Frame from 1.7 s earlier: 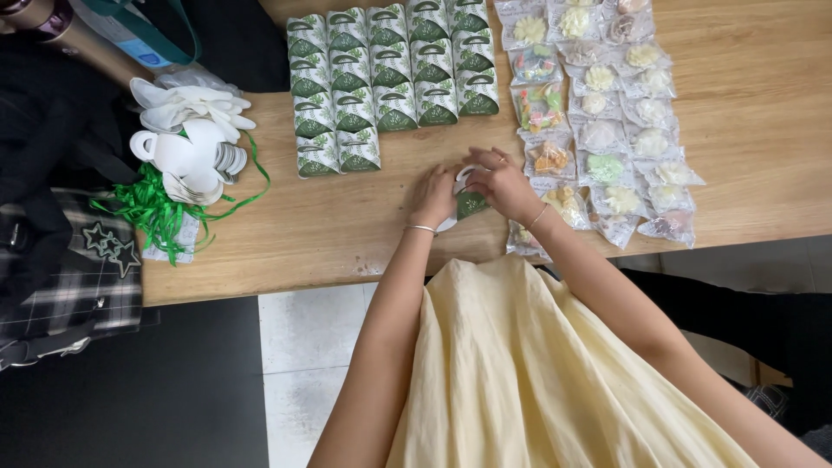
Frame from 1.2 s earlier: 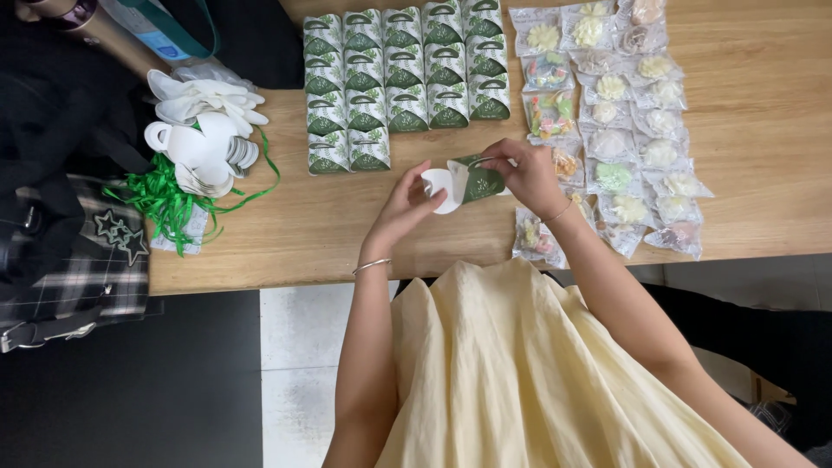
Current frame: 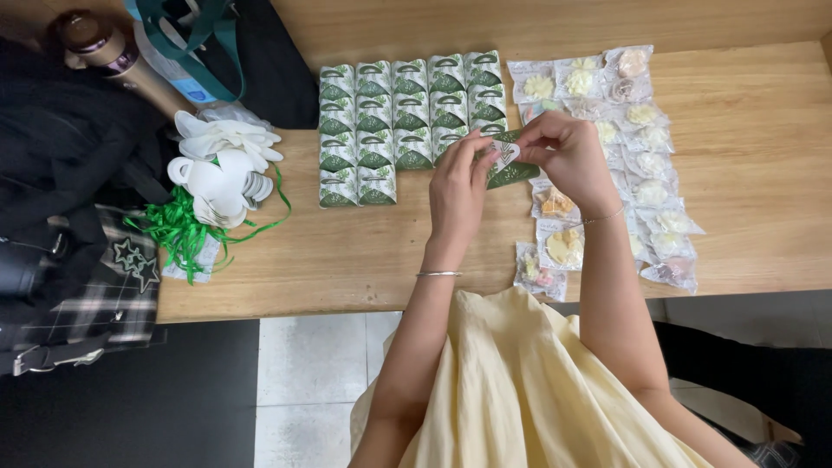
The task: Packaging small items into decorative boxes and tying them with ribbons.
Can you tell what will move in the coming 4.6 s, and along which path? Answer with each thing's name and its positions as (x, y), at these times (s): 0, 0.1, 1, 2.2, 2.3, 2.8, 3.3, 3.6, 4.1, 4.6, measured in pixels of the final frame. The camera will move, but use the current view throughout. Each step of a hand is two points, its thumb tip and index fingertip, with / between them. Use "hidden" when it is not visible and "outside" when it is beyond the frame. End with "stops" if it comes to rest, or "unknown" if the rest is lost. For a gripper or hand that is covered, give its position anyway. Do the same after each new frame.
green and white leaf-print gift box: (507, 159) (505, 157) (510, 168) (498, 169) (496, 167) (487, 162) (491, 154) (487, 150) (483, 149) (482, 161)
left hand: (491, 155)/(486, 137) (494, 159)/(489, 147) (498, 171)/(504, 141) (487, 162)/(483, 156) (484, 162)/(481, 156) (470, 158)/(470, 154) (496, 170)/(459, 128) (485, 159)/(449, 125) (487, 157)/(452, 120) (489, 161)/(458, 126)
right hand: (518, 154)/(519, 145) (521, 157)/(522, 148) (523, 160)/(525, 151) (500, 169)/(495, 143) (497, 166)/(492, 149) (496, 165)/(494, 145) (520, 147)/(519, 131) (544, 134)/(557, 95) (511, 147)/(508, 122) (514, 149)/(510, 139)

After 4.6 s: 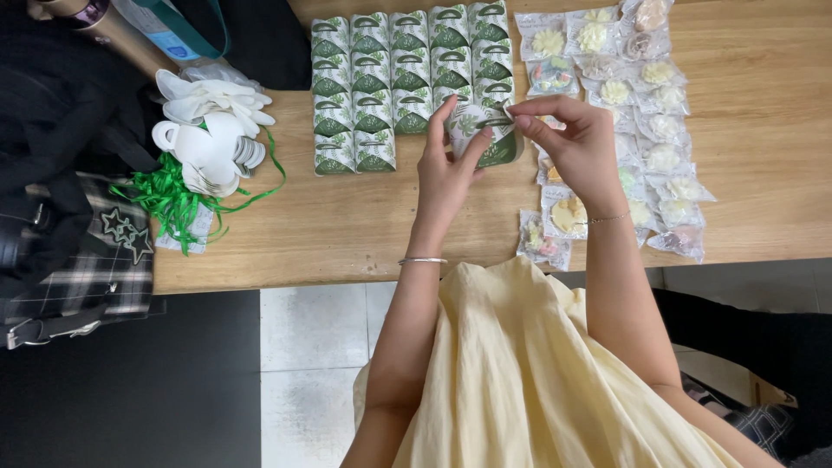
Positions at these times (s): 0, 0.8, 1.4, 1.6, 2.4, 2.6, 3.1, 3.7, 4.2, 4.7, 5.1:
green and white leaf-print gift box: (485, 135) (487, 144) (495, 146) (499, 149) (486, 167) (464, 161) (421, 149) stops
green and white leaf-print gift box: (208, 148) (208, 148) (208, 148) (208, 148) (208, 148) (208, 148) (208, 148) (208, 148) (209, 137) (161, 134) (470, 169)
left hand: (492, 135)/(458, 95) (492, 128)/(467, 102) (496, 136)/(476, 103) (487, 133)/(474, 100) (486, 170)/(445, 132) (438, 202)/(417, 185) (339, 281)/(334, 271) (223, 210)/(195, 202) (190, 163)/(190, 165) (152, 124)/(142, 118) (477, 207)/(466, 197)
right hand: (520, 122)/(516, 110) (521, 139)/(524, 113) (521, 140)/(522, 126) (522, 136)/(523, 126) (498, 158)/(491, 147) (468, 155)/(467, 145) (421, 144)/(423, 139) (456, 167)/(454, 144) (505, 199)/(494, 194) (517, 196)/(509, 193) (590, 205)/(583, 198)

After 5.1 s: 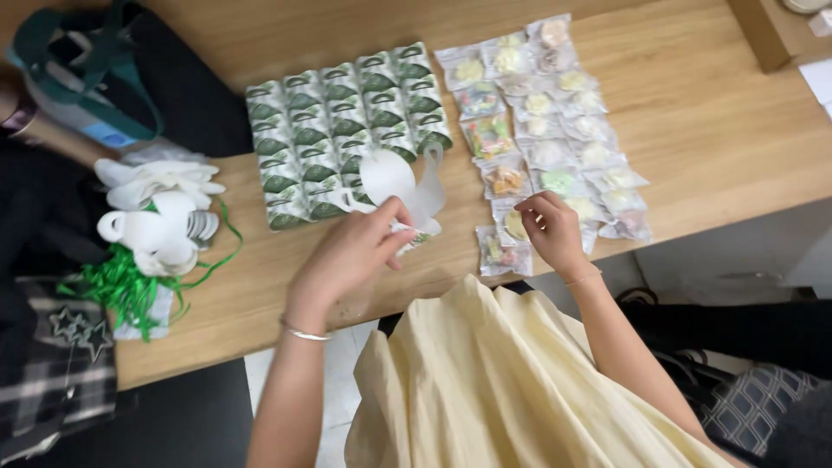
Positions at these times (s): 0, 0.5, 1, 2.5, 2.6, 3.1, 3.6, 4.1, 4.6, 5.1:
green and white leaf-print gift box: (400, 202) (446, 228) (450, 233) (431, 242) (431, 242) (431, 242) (431, 242) (431, 242) (431, 242) (431, 231)
clear packet with pink flower: (627, 225) (627, 225) (627, 225) (483, 176) (479, 177) (485, 212) (484, 227) (464, 182) (487, 176) (442, 231)
left hand: (413, 234)/(403, 227) (469, 266)/(455, 253) (449, 260)/(442, 256) (490, 207)/(469, 163) (487, 206)/(461, 159) (486, 248)/(453, 161) (489, 254)/(466, 180) (457, 188)/(439, 170) (404, 191)/(387, 188) (430, 249)/(406, 215)
right hand: (526, 212)/(518, 207) (597, 192)/(594, 186) (646, 213)/(670, 207) (492, 175)/(502, 142) (489, 169)/(522, 110) (476, 191)/(479, 195) (477, 199)/(481, 201) (490, 191)/(474, 173) (491, 177)/(486, 165) (448, 239)/(444, 218)

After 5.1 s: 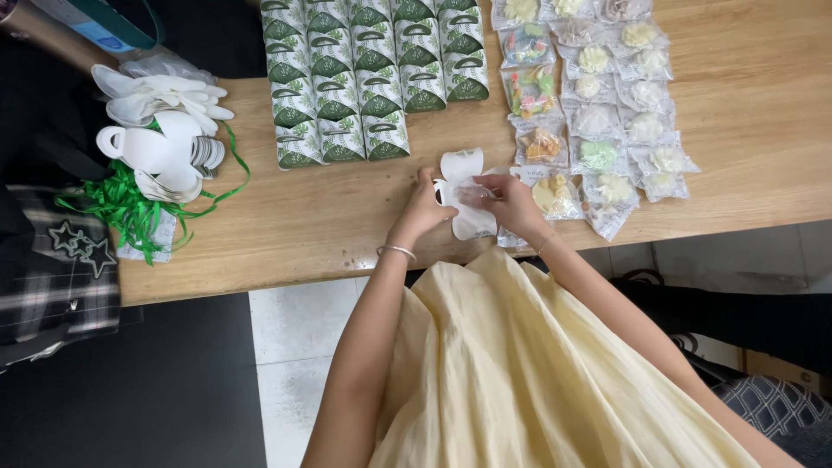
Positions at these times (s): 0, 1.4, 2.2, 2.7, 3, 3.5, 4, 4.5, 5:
left hand: (456, 210)/(435, 170) (483, 196)/(449, 165) (471, 214)/(421, 183) (448, 202)/(438, 181) (456, 202)/(445, 184) (460, 196)/(454, 190) stops
right hand: (477, 203)/(477, 179) (497, 186)/(507, 166) (488, 189)/(487, 174) (464, 187)/(460, 179) (467, 190)/(470, 177) (476, 199)/(470, 182) (469, 204)/(467, 194) (492, 195)/(507, 170) (473, 209)/(471, 188)

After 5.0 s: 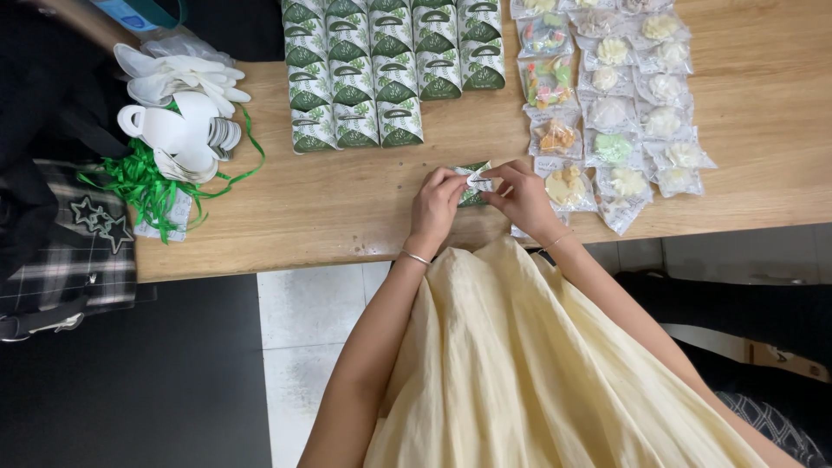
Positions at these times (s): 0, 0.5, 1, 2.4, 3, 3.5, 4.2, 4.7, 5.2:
green and white leaf-print gift box: (473, 185) (465, 188) (458, 192) (459, 105) (448, 113) stops
green and white leaf-print gift box: (175, 131) (175, 131) (175, 131) (139, 113) (194, 101) (511, 159) (557, 169) (489, 185) (489, 185)
clear packet with cream flower: (679, 179) (679, 179) (679, 179) (679, 179) (679, 179) (679, 179) (679, 179) (686, 179) (711, 186)
left hand: (466, 185)/(468, 179) (465, 213)/(447, 180) (466, 215)/(450, 207) (194, 121)/(191, 117) (214, 133)/(198, 140) (481, 217)/(475, 206) (490, 237)/(492, 205) (475, 226)/(471, 205) (517, 195)/(511, 170)
right hand: (483, 196)/(482, 175) (466, 191)/(464, 186) (461, 195)/(460, 191) (452, 105)/(448, 97) (545, 148)/(541, 142) (622, 206)/(623, 202) (680, 187)/(689, 188) (680, 173)/(699, 184) (712, 202)/(713, 195)

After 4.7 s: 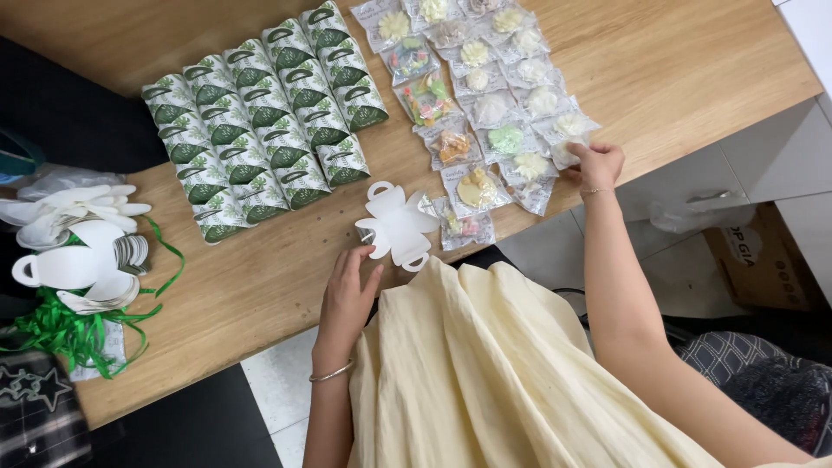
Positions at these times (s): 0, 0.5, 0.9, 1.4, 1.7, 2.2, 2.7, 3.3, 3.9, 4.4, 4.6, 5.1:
green and white leaf-print gift box: (399, 225) (399, 225) (399, 225) (399, 225) (399, 225) (399, 225) (399, 225) (385, 231) (402, 235) (375, 208) (309, 154) (259, 104)
clear packet with cream flower: (569, 151) (579, 160) (411, 181) (366, 233) (373, 244) (322, 197) (319, 174) (380, 236) (385, 229) (347, 212) (283, 168) hidden
left hand: (380, 268)/(370, 248) (394, 235)/(382, 212) (423, 198)/(393, 144) (407, 246)/(375, 181) (409, 246)/(377, 207) (361, 200)/(330, 168) (345, 176)/(321, 167) (376, 208)/(353, 181) (392, 245)/(382, 213) (370, 219)/(348, 188) (296, 172)/(283, 151) (279, 119)/(175, 88)
right hand: (567, 144)/(587, 149) (591, 170)/(592, 161) (446, 189)/(453, 153) (398, 222)/(423, 141) (386, 276)/(365, 221) (355, 221)/(330, 161) (370, 171)/(370, 161) (387, 229)/(388, 213) (400, 224)/(401, 212) (386, 204)/(391, 191) (397, 136)/(400, 126) (287, 69)/(301, 85)

